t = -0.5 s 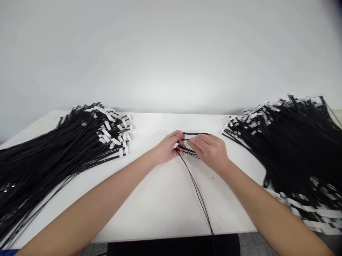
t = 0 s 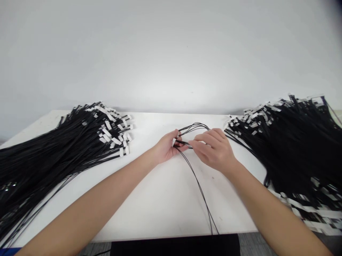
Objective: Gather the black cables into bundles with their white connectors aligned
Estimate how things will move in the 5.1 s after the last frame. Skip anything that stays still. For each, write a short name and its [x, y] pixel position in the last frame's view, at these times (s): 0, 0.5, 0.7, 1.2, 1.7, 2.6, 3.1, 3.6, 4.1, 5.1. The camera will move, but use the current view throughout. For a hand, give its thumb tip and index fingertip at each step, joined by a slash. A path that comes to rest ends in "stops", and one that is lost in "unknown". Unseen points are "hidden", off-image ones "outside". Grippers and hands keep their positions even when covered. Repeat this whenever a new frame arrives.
right hand: [195, 144]/[190, 144] [191, 152]/[185, 156] [194, 147]/[190, 146] [256, 107]/[247, 104] [197, 138]/[195, 138] [193, 141]/[190, 144] [192, 142]/[189, 145] [193, 140]/[189, 138] [190, 154]/[186, 158] [198, 141]/[198, 144]

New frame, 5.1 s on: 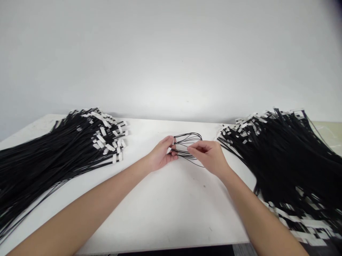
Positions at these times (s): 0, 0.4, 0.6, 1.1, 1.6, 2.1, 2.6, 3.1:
bundle of black cables with white connectors: [186, 147] [185, 147] [185, 147] [185, 147] [188, 152] [201, 140] [208, 167] outside
left hand: [175, 136]/[176, 142] [176, 137]/[176, 143] [176, 137]/[176, 144] [178, 139]/[178, 146] [180, 142]/[179, 148] [175, 152]/[172, 139] [180, 161]/[177, 147] [186, 171]/[191, 170]
right hand: [190, 150]/[191, 153] [190, 151]/[190, 157] [189, 150]/[188, 154] [185, 151]/[183, 155] [195, 141]/[195, 131] [236, 124]/[226, 116] [241, 122]/[222, 129] [338, 119]/outside

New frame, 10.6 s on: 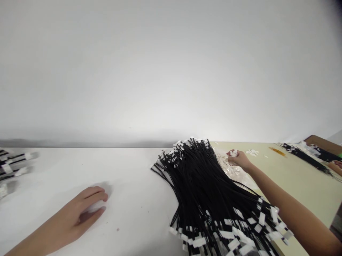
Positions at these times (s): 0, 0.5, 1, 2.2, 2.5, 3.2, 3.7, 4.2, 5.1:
handful of white connectors: [234, 154] [236, 154] [224, 134] [106, 169] [109, 176] [109, 172] stops
right hand: [228, 159]/[229, 155] [230, 158]/[231, 153] [217, 143]/[220, 135] [88, 185]/[94, 166] [84, 178]/[93, 153] [246, 159]/[242, 157] [233, 168]/[229, 166] [232, 173]/[230, 173] [232, 174]/[231, 174]

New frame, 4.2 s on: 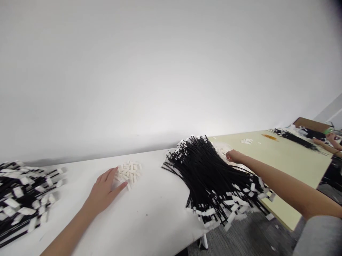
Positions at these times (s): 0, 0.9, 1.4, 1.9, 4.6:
left hand: [122, 183]/[117, 167] [120, 185]/[116, 169] [126, 196]/[118, 172] [119, 185]/[119, 172] outside
right hand: [230, 160]/[228, 160] [231, 161]/[229, 161] [213, 140]/[212, 136] [130, 172]/[130, 170] [191, 162]/[170, 162]

